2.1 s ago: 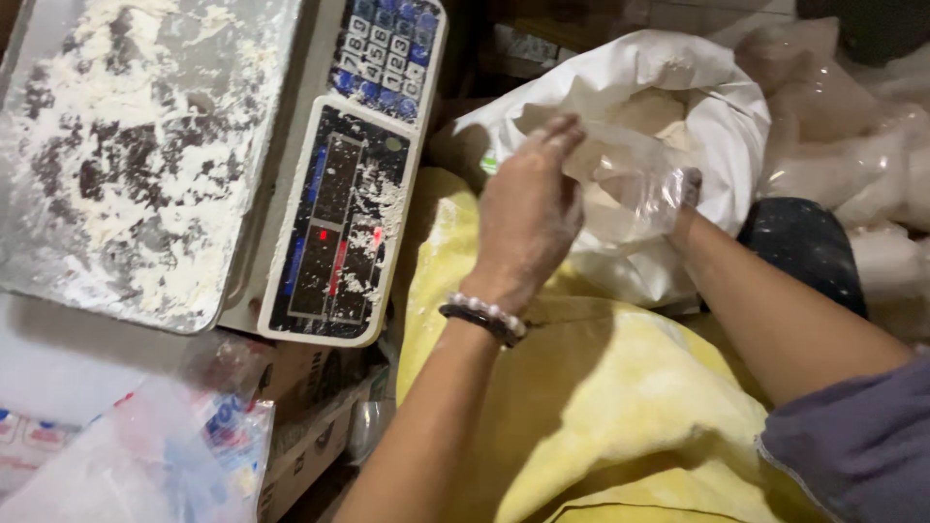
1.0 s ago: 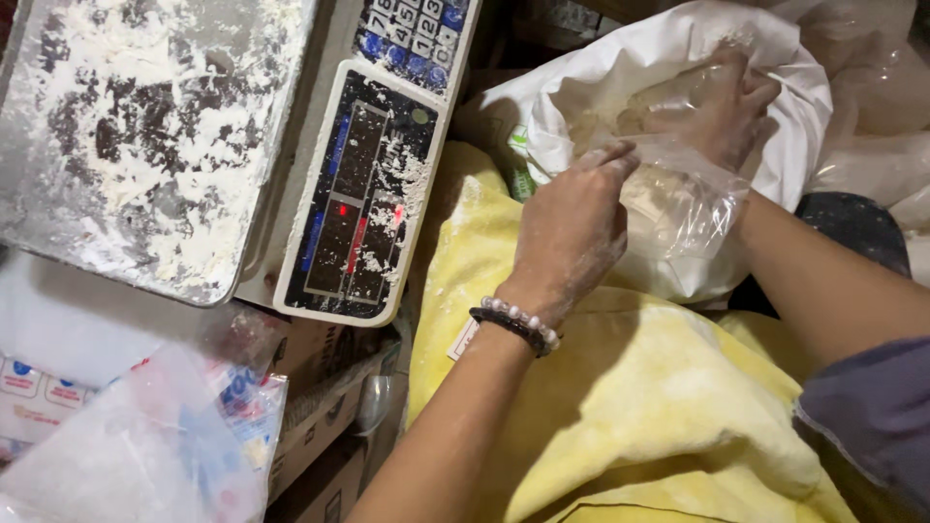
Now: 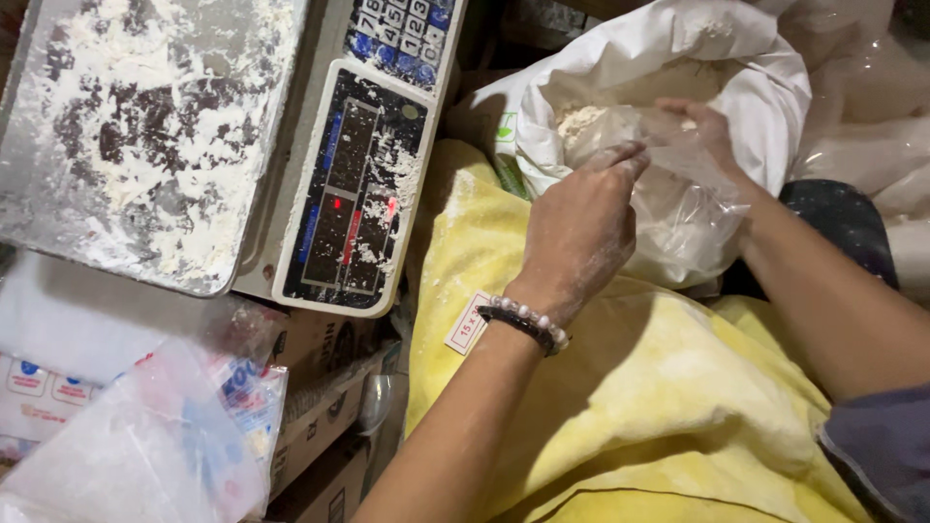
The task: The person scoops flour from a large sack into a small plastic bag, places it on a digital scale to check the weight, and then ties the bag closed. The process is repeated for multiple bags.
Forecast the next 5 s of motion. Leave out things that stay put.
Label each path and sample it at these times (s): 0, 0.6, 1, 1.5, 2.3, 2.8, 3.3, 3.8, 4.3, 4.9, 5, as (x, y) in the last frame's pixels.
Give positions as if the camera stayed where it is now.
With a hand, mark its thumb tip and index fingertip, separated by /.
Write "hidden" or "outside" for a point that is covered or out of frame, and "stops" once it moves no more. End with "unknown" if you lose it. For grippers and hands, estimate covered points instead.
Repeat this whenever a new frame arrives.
small clear plastic bag: (677, 200) (680, 199) (683, 161) (673, 173) (657, 163) (629, 151) (619, 154) (623, 158) (626, 151) (626, 136) (629, 139)
clear plastic scoop: (639, 128) (769, 61) (829, 77) (789, 98) (737, 86) (779, 75) (701, 106) hidden hidden hidden hidden
left hand: (612, 202)/(643, 160) (616, 179)/(634, 152) (641, 138)/(633, 132) (675, 142)/(662, 136) (648, 157)/(624, 78) (604, 178)/(579, 104) (591, 181)/(563, 112) (591, 186)/(566, 119) (594, 179)/(568, 107) (591, 165)/(577, 97) (595, 165)/(582, 92)
right hand: (646, 129)/(655, 110) (844, 50)/(846, 36) (899, 59)/(916, 33) (803, 80)/(855, 12) (740, 146)/(764, 70) (763, 123)/(823, 56) (684, 169)/(675, 107) (674, 185)/(670, 122) (671, 176)/(663, 116) (652, 173)/(650, 120) (655, 166)/(652, 118)

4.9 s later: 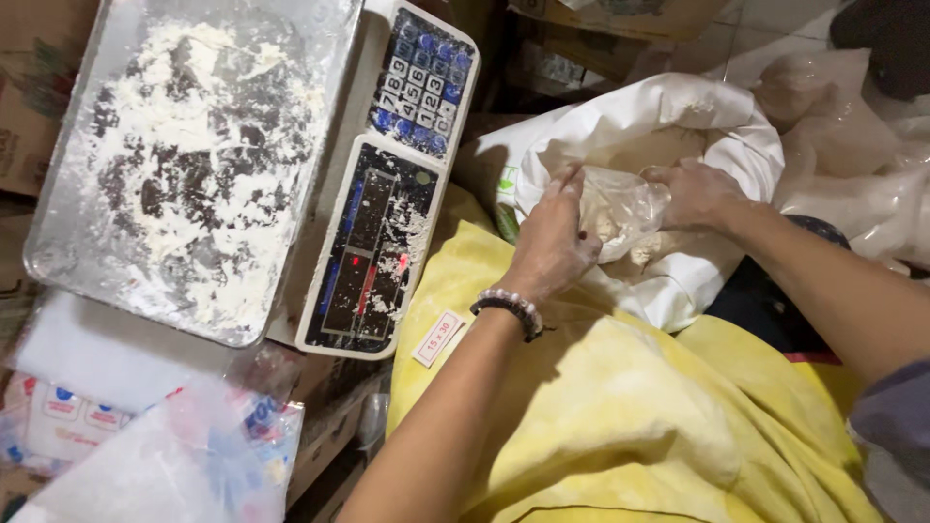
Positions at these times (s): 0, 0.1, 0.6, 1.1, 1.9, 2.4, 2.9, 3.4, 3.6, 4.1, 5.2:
small clear plastic bag: (620, 208) (624, 212) (622, 214) (616, 200) (614, 177) (633, 202) (630, 215) (622, 212) (627, 212) (623, 203) (626, 213)
clear plastic scoop: hidden hidden hidden hidden (777, 148) (764, 125) (692, 164) (677, 173) (688, 167) (789, 142) (684, 149)
left hand: (588, 233)/(576, 168) (592, 233)/(580, 165) (587, 235)/(575, 164) (585, 223)/(569, 179) (582, 214)/(559, 139) (607, 229)/(588, 151) (612, 225)/(593, 160) (609, 230)/(588, 162) (610, 231)/(583, 159) (598, 232)/(578, 160) (591, 246)/(588, 170)
right hand: (644, 227)/(642, 175) (647, 221)/(645, 174) (641, 231)/(665, 174) (652, 211)/(670, 171) (857, 103)/(835, 104) (881, 94)/(860, 82) (699, 154)/(772, 90) (653, 207)/(696, 133) (666, 207)/(706, 124) (765, 189)/(839, 126) (670, 155)/(685, 124)

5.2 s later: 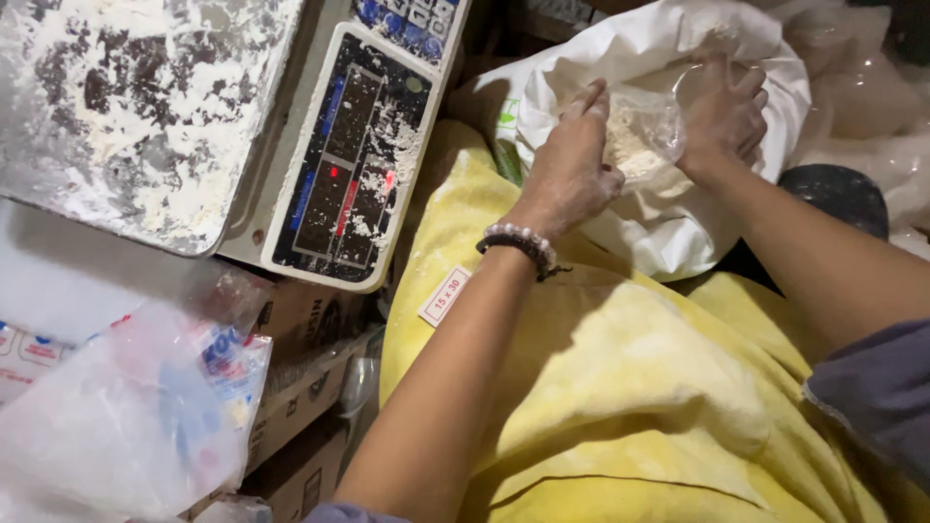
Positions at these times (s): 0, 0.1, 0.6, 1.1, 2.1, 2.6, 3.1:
clear plastic scoop: (700, 90) (695, 88) hidden hidden (789, 71) (717, 93) (717, 86)
left hand: (601, 173)/(601, 89) (601, 175)/(601, 90) (613, 179)/(613, 100) (619, 181)/(620, 94) (620, 156)/(618, 81) stops
right hand: (685, 97)/(703, 62) (694, 80)/(700, 61) (635, 105)/(659, 87) (662, 98)/(677, 90) (854, 59)/(852, 59) (741, 85)/(825, 41) (727, 116)/(820, 25)

